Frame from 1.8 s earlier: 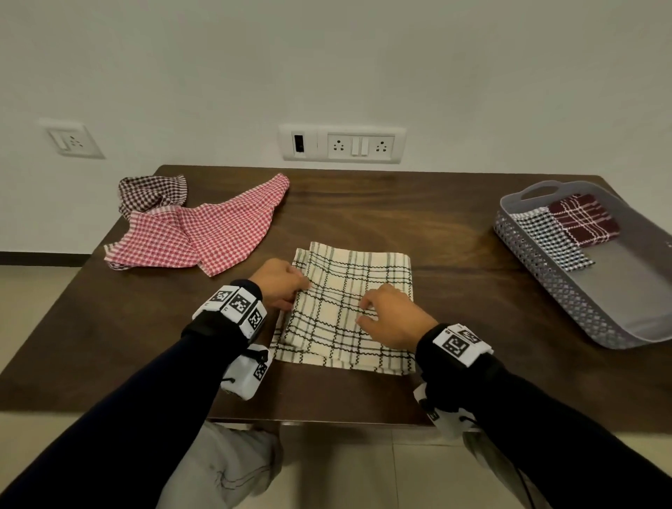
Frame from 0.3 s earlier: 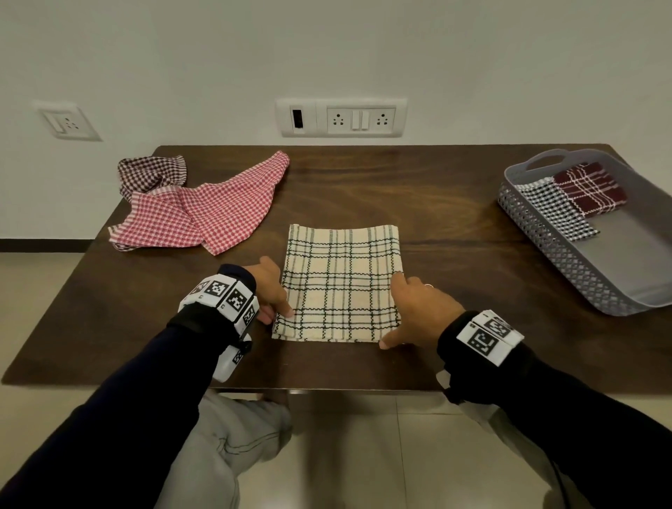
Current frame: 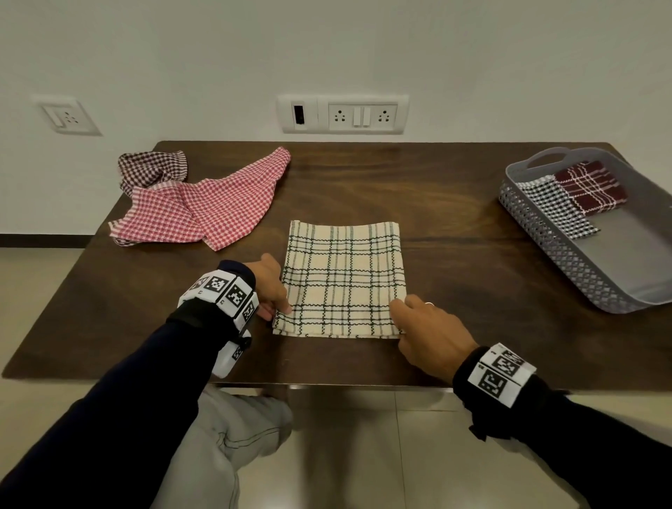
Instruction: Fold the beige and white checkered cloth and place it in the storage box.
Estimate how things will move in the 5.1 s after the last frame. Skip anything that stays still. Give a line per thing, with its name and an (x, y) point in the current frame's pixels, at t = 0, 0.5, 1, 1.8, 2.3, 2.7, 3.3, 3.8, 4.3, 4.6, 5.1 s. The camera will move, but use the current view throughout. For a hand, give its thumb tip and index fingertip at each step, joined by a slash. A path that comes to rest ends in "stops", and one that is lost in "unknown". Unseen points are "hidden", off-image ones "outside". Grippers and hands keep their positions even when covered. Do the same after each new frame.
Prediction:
beige and white checkered cloth: (341, 279) (345, 276) (346, 277) (349, 279) (345, 284) (345, 313) (351, 302) (355, 285) (353, 287) stops
left hand: (288, 313)/(279, 276) (363, 279)/(353, 249) (364, 285)/(354, 254) (365, 286)/(352, 255) (368, 295)/(344, 260) (373, 339)/(348, 286) (336, 254)/(332, 297) (317, 287)/(315, 284) (301, 274)/(304, 282) (304, 268)/(308, 275) (309, 262)/(292, 268)
right hand: (404, 329)/(397, 321) (357, 319)/(363, 283) (374, 287)/(390, 259) (367, 259)/(383, 230) (372, 290)/(390, 260) (384, 416)/(402, 336) (390, 292)/(387, 293) (389, 255)/(397, 254) (397, 277)/(398, 273) (400, 276)/(401, 280) (410, 261)/(423, 264)

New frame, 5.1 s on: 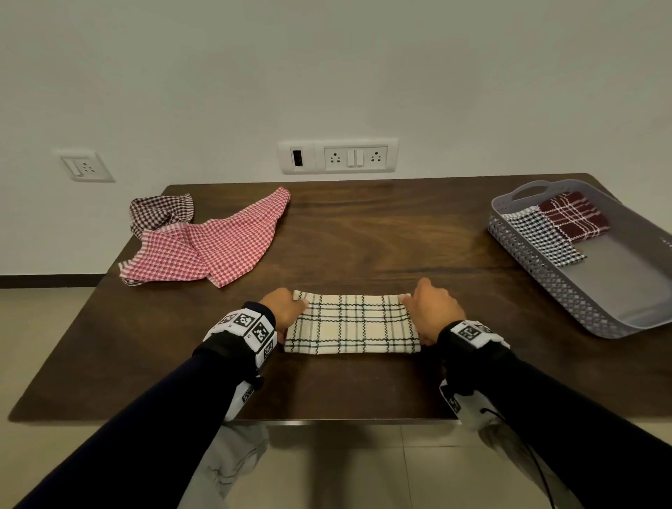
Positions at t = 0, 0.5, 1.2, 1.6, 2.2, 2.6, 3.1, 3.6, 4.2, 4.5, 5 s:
beige and white checkered cloth: (353, 323) (348, 320) (349, 320) (355, 321) (358, 328) (356, 342) (362, 337) (371, 335) (368, 335) (372, 338) (388, 276)
left hand: (308, 296)/(293, 302) (354, 328)/(338, 296) (350, 317)/(319, 286) (352, 318)/(314, 280) (359, 316)/(345, 269) (351, 332)/(359, 296) (352, 319)/(365, 313) (358, 292)/(358, 304) (369, 309)/(353, 313) (383, 300)/(368, 319) (377, 243)/(385, 258)
right hand: (405, 293)/(418, 295) (348, 351)/(358, 308) (359, 337)/(381, 299) (366, 339)/(392, 316) (345, 358)/(365, 338) (357, 439)/(358, 351) (348, 370)/(366, 375) (394, 313)/(401, 322) (368, 337)/(379, 305) (366, 342)/(382, 303) (397, 238)/(398, 273)

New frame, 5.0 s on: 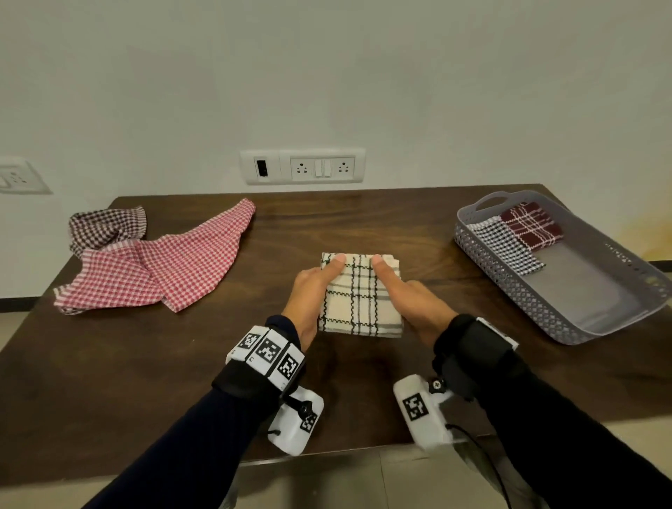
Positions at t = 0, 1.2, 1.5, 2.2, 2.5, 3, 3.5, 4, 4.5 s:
beige and white checkered cloth: (360, 295) (354, 290) (351, 284) (471, 253) (510, 303) (439, 318) (544, 287) (555, 310) (544, 306)
gray plastic storage basket: (556, 264) (556, 264) (556, 264) (556, 264) (563, 257) (524, 287) (512, 291) stops
left hand: (347, 261)/(356, 275) (324, 239)/(336, 269) (320, 236)/(332, 264) (305, 248)/(318, 266) (306, 251)/(315, 266) (310, 254)/(319, 267) (311, 257)/(315, 265) (317, 258)/(319, 266) (431, 324)/(427, 295)
right hand: (368, 256)/(369, 289) (382, 240)/(366, 273) (384, 236)/(369, 265) (487, 249)/(474, 243) (516, 295)/(518, 295) (443, 306)/(450, 312) (559, 288)/(551, 281) (549, 273)/(562, 264) (534, 328)/(528, 300)

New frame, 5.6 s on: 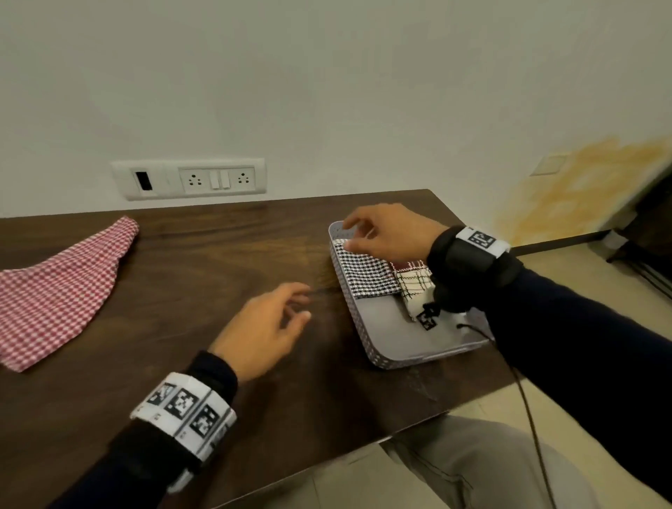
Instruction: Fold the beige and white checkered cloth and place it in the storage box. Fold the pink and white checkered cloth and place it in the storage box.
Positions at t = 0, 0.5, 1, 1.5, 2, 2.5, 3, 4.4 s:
pink and white checkered cloth: (55, 296) outside (62, 314) (228, 359) (229, 363) (224, 370) (211, 361) (170, 123)
left hand: (297, 310)/(301, 282) (76, 343)/(33, 316) (114, 349)/(115, 348) (225, 403)/(225, 381) (232, 342)/(224, 300) (216, 322)/(214, 309) (210, 287)/(212, 279) outside
right hand: (339, 250)/(338, 230) (349, 324)/(350, 315) (272, 342)/(276, 310) (267, 345)/(261, 315) (265, 339)/(254, 321) (250, 339)/(255, 330) (227, 305)/(234, 288) (329, 130)/(326, 121)

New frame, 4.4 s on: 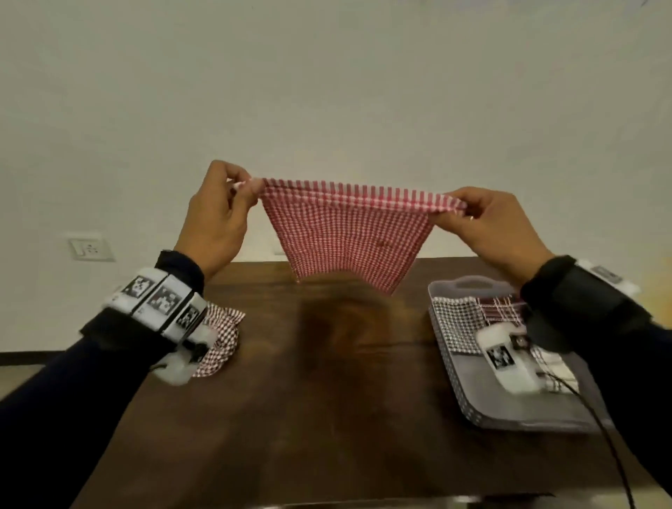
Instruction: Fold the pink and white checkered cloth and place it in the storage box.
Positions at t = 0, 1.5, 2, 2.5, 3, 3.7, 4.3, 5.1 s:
pink and white checkered cloth: (349, 229) (341, 391) (341, 398) (340, 396) (341, 398) (340, 396) (339, 403) (337, 406)
left hand: (256, 191)/(249, 191) (281, 336)/(272, 335) (287, 363)/(272, 347) (281, 357)/(287, 347) (297, 358)/(291, 337) (334, 394)/(312, 361) (329, 445)/(296, 399) (261, 413)/(265, 413)
right hand: (433, 222)/(431, 215) (403, 352)/(405, 348) (407, 367)/(407, 354) (410, 359)/(396, 350) (391, 360)/(390, 345) (354, 402)/(374, 364) (366, 464)/(388, 403) (410, 418)/(402, 412)

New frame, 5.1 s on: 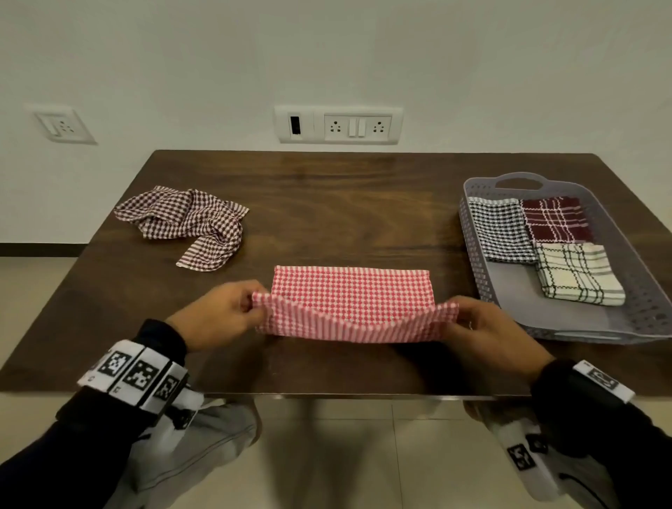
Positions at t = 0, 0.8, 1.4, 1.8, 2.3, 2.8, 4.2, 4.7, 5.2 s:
pink and white checkered cloth: (353, 307) (353, 295) (356, 292) (352, 293) (351, 294) (356, 298) (362, 309) (346, 313) (347, 314)
left hand: (269, 311)/(274, 311) (281, 272)/(272, 280) (299, 255)/(277, 239) (348, 299)/(324, 268) (345, 314)/(307, 272) (357, 320)/(331, 276) (349, 297)/(344, 262) (307, 318)/(310, 289) (306, 282)/(306, 261)
right hand: (435, 324)/(426, 317) (426, 278)/(431, 283) (404, 265)/(421, 255) (348, 311)/(356, 277) (362, 310)/(378, 274) (395, 300)/(440, 282) (374, 262)/(379, 254) (320, 291)/(337, 274) (348, 281)/(348, 279)

